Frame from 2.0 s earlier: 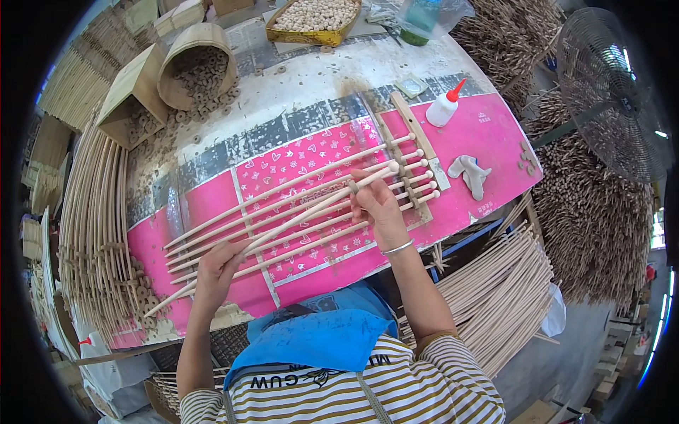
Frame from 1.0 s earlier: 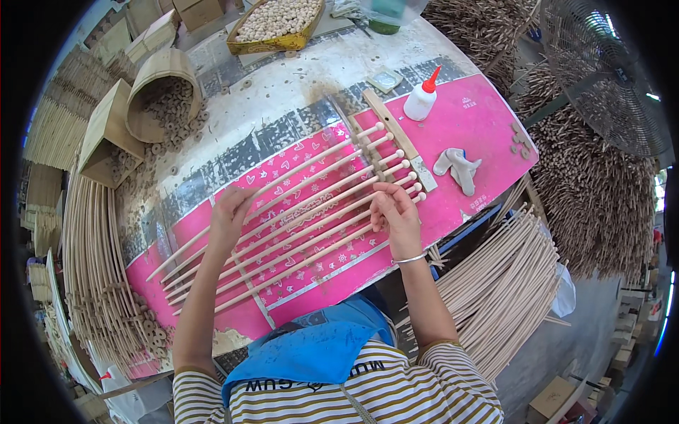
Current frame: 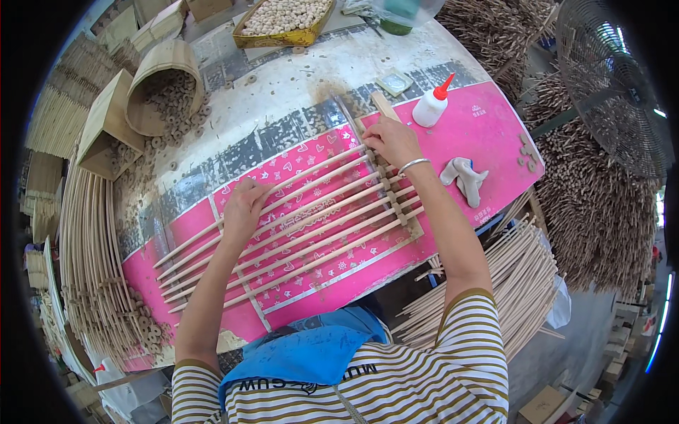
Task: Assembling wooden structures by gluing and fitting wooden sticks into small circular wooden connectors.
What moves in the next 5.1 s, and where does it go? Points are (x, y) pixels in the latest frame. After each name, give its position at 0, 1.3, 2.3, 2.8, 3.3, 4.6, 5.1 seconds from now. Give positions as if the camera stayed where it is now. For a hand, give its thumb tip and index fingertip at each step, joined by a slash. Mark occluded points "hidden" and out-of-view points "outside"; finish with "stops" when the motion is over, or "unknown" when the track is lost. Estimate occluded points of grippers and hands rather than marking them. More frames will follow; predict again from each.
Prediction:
white glue bottle with red nozzle: (431, 107) (422, 99) (171, 250) (167, 255) (168, 256) (170, 273) (174, 280)
ball-tipped wooden stick: (265, 192) (251, 201) stops
left hand: (265, 195)/(268, 187) (264, 228)/(246, 199) (281, 216)/(272, 203) (288, 212)/(279, 194) (284, 214)/(280, 196) (269, 218)/(263, 207) (275, 218)/(268, 202)
right hand: (369, 139)/(369, 138) (411, 107)/(424, 97) (198, 238)/(182, 220) (195, 238)/(180, 223) (197, 238)/(181, 226) (203, 255)/(183, 244) (207, 259)/(185, 250)

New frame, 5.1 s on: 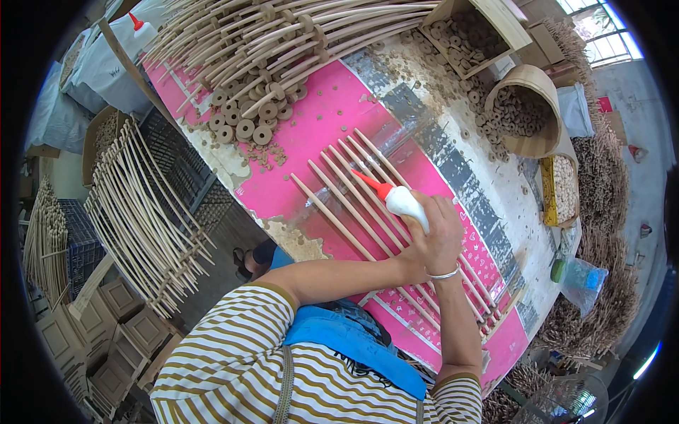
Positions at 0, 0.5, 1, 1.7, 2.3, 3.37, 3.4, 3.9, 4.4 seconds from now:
white glue bottle with red nozzle: (402, 202) (399, 209) (393, 212) (383, 219) (403, 237) (514, 335) stops
left hand: (448, 267)/(458, 256) (448, 268)/(461, 252) (451, 267)/(466, 248) (450, 270)/(466, 247) (435, 274)/(457, 253) (435, 260)/(457, 235) (436, 260)/(460, 236) (449, 75)/(462, 57) (466, 61)/(469, 52)
right hand: (409, 219)/(417, 193) (405, 225)/(414, 199) (401, 229)/(408, 204) (394, 236)/(398, 208) (402, 249)/(412, 224) (499, 315)/(507, 312) (493, 306)/(501, 302) (473, 286)/(481, 277) (476, 291)/(484, 282)

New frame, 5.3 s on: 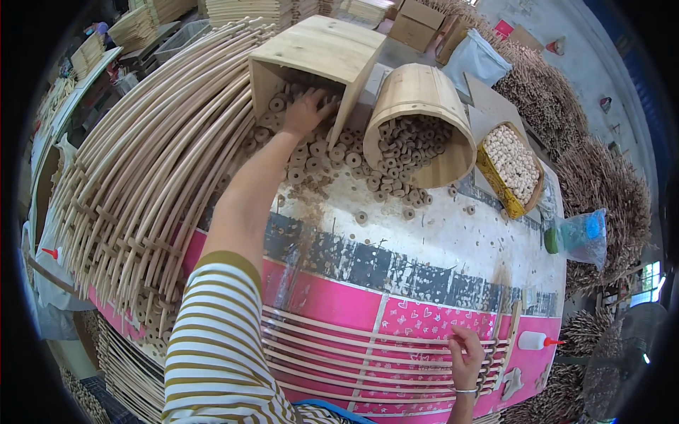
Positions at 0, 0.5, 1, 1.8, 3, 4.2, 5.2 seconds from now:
ball-tipped wooden stick: (373, 336) (373, 336) (373, 336) (373, 336) (372, 331) (399, 358) (404, 373)
handful of brown wooden rings: (313, 110) (273, 168) (270, 185) (222, 265) (200, 346) outside outside
brown wooden ring connector: hidden hidden hidden hidden hidden outside (329, 419)
left hand: (332, 105)/(325, 93) (287, 161)/(286, 149) (270, 207)/(273, 144) (243, 248)/(242, 210) (237, 273)/(245, 261) (274, 275)/(279, 277) (272, 287)/(278, 264)
right hand: (451, 339)/(454, 327) (353, 252)/(349, 229) (302, 212)/(299, 152) (256, 241)/(248, 206) (411, 324)/(412, 318) (421, 317)/(423, 313) (408, 314)/(411, 309)

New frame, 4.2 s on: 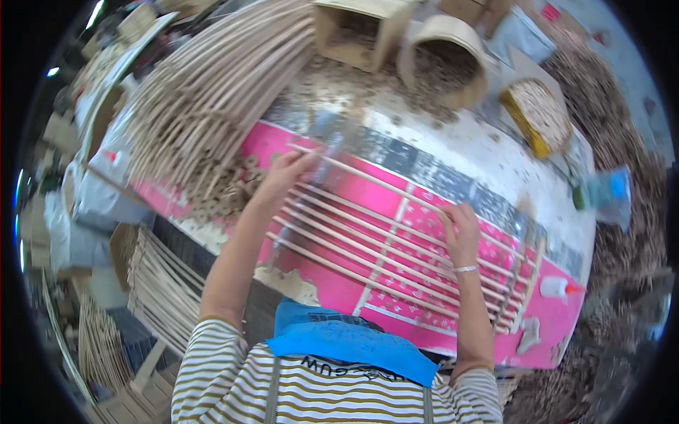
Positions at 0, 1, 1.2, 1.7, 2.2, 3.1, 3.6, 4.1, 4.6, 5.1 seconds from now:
ball-tipped wooden stick: (408, 196) (406, 198) (407, 196) (424, 173) stops
ball-tipped wooden stick: (397, 225) (397, 225) (397, 225) (394, 223) (396, 215) (398, 213) (404, 208) (398, 203) (401, 203) (404, 199)
brown wooden ring connector: (316, 155) (321, 163) (323, 160) (341, 136) stops
brown wooden ring connector: hidden hidden hidden (272, 160) (272, 150) (284, 161) (312, 166) (303, 162) (318, 166) (324, 162)
left hand: (314, 153)/(318, 162) (311, 169)/(319, 149) (316, 169)/(323, 151) (265, 166)/(270, 146) (272, 157)/(274, 147) (280, 158)/(285, 151) (305, 162)/(296, 144) (291, 160)/(277, 146) (314, 173)/(319, 154) (321, 171)/(326, 154)
right hand: (441, 215)/(444, 212) (430, 214)/(433, 210) (431, 210)/(434, 208) (435, 236)/(439, 227) (432, 238)/(435, 232) (438, 233)/(438, 228) (437, 230)/(441, 226) (428, 221)/(432, 220) (434, 220)/(438, 220) (436, 220)/(441, 218)

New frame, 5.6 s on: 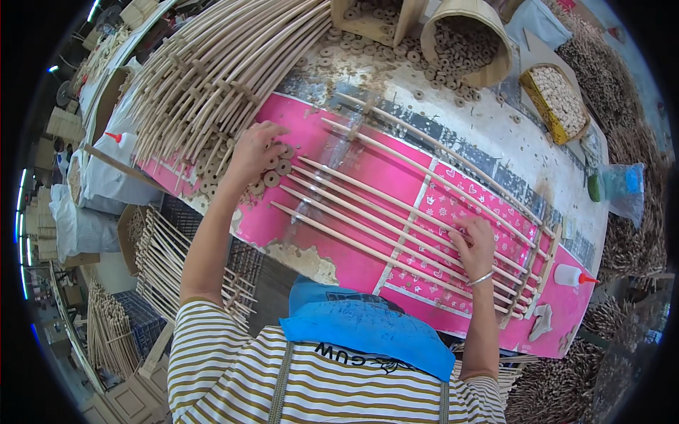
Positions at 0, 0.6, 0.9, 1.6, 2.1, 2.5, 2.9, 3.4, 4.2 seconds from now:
ball-tipped wooden stick: (415, 211) (416, 202) (418, 200) (428, 196) (421, 193) (424, 192) (423, 190) (425, 187) (426, 185)
brown wooden ring connector: hidden (283, 137) (297, 137) (334, 150) (326, 147) (337, 149) (340, 147) stops
left hand: (283, 149)/(288, 131) (288, 146)/(288, 132) (296, 138)/(302, 128) (326, 142)/(311, 115) (321, 145)/(312, 115) (327, 155)/(336, 132) (332, 157)/(339, 138) (333, 155)/(340, 132) (281, 154)/(285, 141)
right hand: (455, 231)/(461, 223) (457, 230)/(460, 226) (459, 227)/(462, 222) (460, 222)/(464, 216) (455, 213)/(459, 214) (459, 215)/(463, 215) (460, 215)/(465, 213) (464, 210)/(468, 208) (443, 238)/(446, 233)

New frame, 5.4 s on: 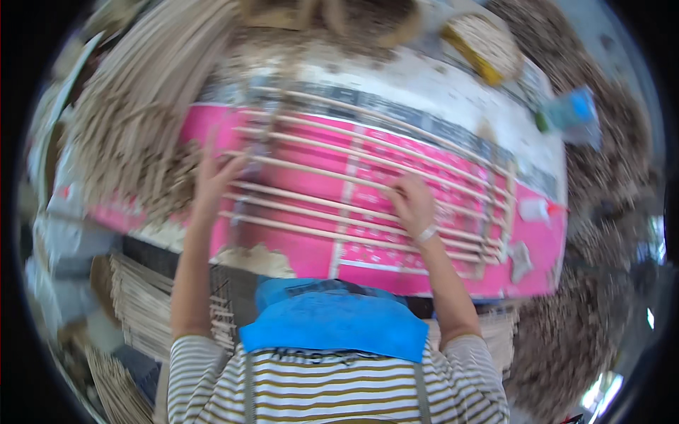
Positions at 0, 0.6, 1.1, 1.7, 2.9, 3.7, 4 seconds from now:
ball-tipped wooden stick: (349, 178) (348, 174) (354, 172) (357, 167) stops
ball-tipped wooden stick: (345, 207) (345, 207) (345, 207) (345, 207) (342, 194) (349, 191) (355, 188)
brown wooden ring connector: (246, 158) (250, 156) (259, 152) (262, 146) stops
brown wooden ring connector: hidden hidden hidden hidden (213, 162) (243, 165) (241, 161)
left hand: (242, 158)/(216, 126) (247, 157)/(229, 128) (253, 164)/(256, 143) (213, 158)/(213, 136) (208, 162)/(212, 146) (238, 161)/(211, 134) (236, 160)/(213, 133)
right hand: (386, 191)/(390, 188) (384, 185)/(390, 183) (389, 183)/(394, 181) (395, 194)/(401, 183) (389, 209)/(392, 205) (383, 202)/(388, 196) (380, 198)/(385, 195)

